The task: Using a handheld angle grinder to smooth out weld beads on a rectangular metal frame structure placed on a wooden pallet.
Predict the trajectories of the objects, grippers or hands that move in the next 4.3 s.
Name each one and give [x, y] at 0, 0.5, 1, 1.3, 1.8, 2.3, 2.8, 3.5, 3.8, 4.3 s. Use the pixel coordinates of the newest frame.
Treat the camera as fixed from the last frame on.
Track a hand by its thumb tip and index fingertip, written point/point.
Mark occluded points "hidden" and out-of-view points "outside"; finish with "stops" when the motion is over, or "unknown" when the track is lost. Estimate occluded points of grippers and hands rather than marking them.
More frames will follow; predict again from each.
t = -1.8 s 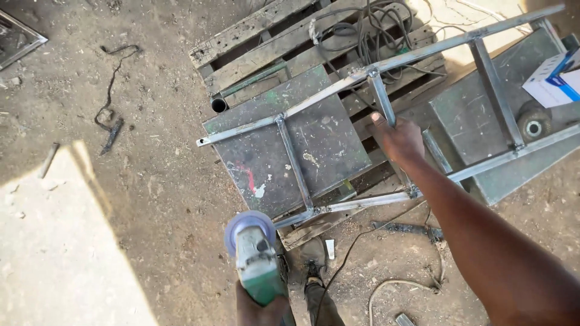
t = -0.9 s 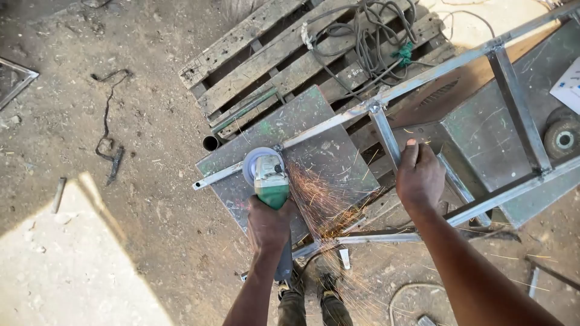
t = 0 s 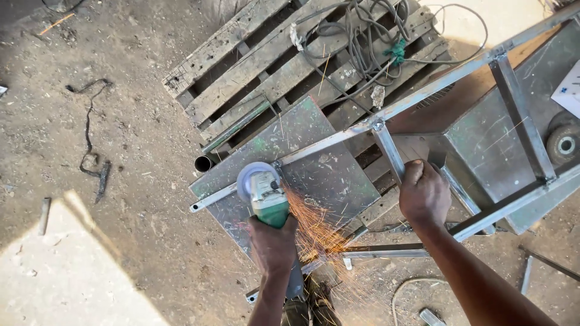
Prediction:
green angle grinder: [271, 210] [268, 197] [265, 205] [279, 212] [268, 203] [269, 203] [274, 203] [266, 198] [269, 200] [271, 200]
left hand: [293, 220]/[269, 221] [291, 209]/[269, 210] [285, 215]/[267, 210] [298, 222]/[276, 217] [289, 214]/[270, 211] [292, 212]/[271, 206] [294, 217]/[275, 210] [290, 211]/[268, 205] stops
right hand: [421, 165]/[408, 182] [422, 166]/[408, 177] [420, 162]/[405, 173] [421, 162]/[405, 173] [422, 161]/[408, 169] [422, 158]/[409, 165] [424, 161]/[409, 173] [426, 160]/[411, 173] [425, 160]/[412, 173] [427, 157]/[414, 181]

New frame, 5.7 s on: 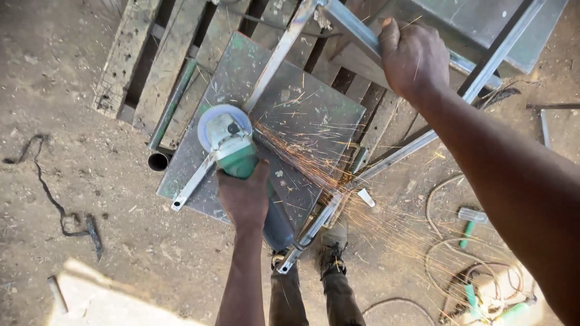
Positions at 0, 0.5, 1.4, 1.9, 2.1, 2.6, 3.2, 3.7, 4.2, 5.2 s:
left hand: [267, 163]/[243, 164] [268, 168]/[243, 169] [272, 169]/[247, 172] [269, 165]/[244, 167] [269, 164]/[245, 167] [277, 156]/[244, 165] [272, 166]/[244, 172] [275, 172]/[246, 176] [266, 183]/[242, 184] [263, 180]/[242, 180]

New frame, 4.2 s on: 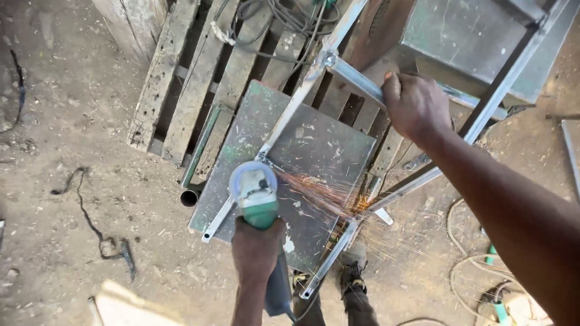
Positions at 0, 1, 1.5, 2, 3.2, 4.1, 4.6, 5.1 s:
green angle grinder: [259, 211] [262, 212] [265, 207] [261, 211] [250, 202] [238, 197] [247, 201] [249, 202]
left hand: [284, 224]/[262, 224] [281, 224]/[262, 222] [285, 221]/[264, 218] [284, 223]/[261, 220] [269, 217]/[247, 215] [259, 212]/[236, 209] [267, 215]/[242, 212] [270, 216]/[246, 215]
right hand: [388, 75]/[388, 108] [385, 75]/[388, 110] [387, 75]/[388, 108] [389, 72]/[388, 100] [388, 74]/[386, 94] [389, 74]/[389, 93] stops

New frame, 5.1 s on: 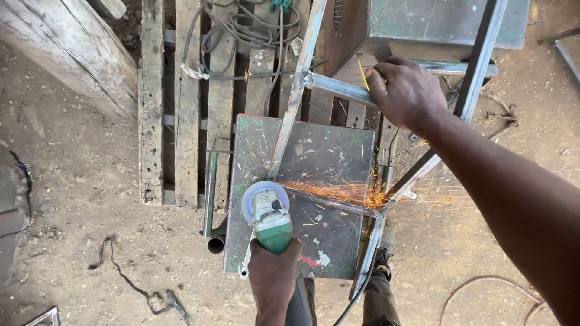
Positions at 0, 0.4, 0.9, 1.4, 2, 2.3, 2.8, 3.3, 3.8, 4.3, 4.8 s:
green angle grinder: [274, 234] [275, 235] [263, 233] [262, 231] [262, 229] [268, 229] [274, 232] [275, 234] [270, 226] [283, 261] [350, 289]
left hand: [297, 242]/[274, 246] [301, 241]/[280, 244] [289, 239]/[269, 241] [286, 239]/[264, 240] [287, 236]/[264, 239] [293, 236]/[269, 239] [300, 237]/[278, 243] [300, 238]/[278, 243] [296, 233]/[277, 241] [313, 263]/[293, 270] [373, 288]/[351, 295]
right hand: [366, 72]/[371, 82] [368, 71]/[372, 86] [368, 70]/[372, 87] [368, 70]/[375, 91] [368, 70]/[376, 87] [367, 70]/[375, 84] [366, 70]/[373, 85] [369, 70]/[376, 91] [367, 72]/[376, 93] [369, 69]/[380, 97] [368, 68]/[373, 98]

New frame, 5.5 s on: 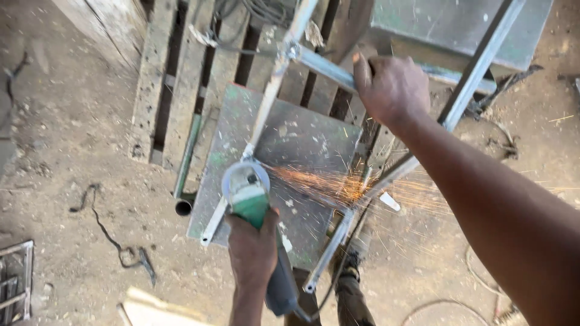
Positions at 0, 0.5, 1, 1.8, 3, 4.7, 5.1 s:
green angle grinder: [250, 207] [242, 201] [242, 197] [241, 205] [244, 204] [354, 269] [345, 259]
left hand: [273, 212]/[247, 220] [265, 208]/[240, 214] [264, 206]/[238, 212] [264, 209]/[238, 215] [267, 211]/[242, 213] [370, 286]/[340, 272] [363, 270]/[331, 257]
right hand: [356, 58]/[365, 95] [353, 60]/[362, 94] [355, 59]/[361, 93] [355, 59]/[363, 94] [354, 57]/[364, 93] [364, 62]/[360, 58] [364, 55]/[363, 80]

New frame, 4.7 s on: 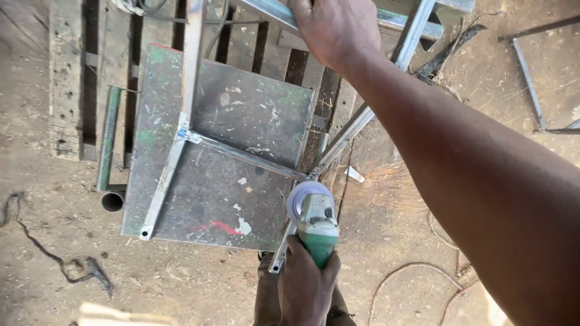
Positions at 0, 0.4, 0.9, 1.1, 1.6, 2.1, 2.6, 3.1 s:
green angle grinder: [318, 239] [307, 229] [322, 228] [313, 231] [306, 235] [347, 209] [345, 206] [340, 205]
left hand: [336, 254]/[304, 244] [327, 239]/[293, 230] [338, 238]/[305, 223] [330, 240]/[299, 231] [326, 245]/[294, 232] [358, 223]/[329, 204] [359, 220]/[328, 202] [357, 218]/[322, 203]
right hand: outside outside/[306, 16] outside/[305, 10] outside/[303, 17] outside/[306, 3] outside/[308, 24] stops

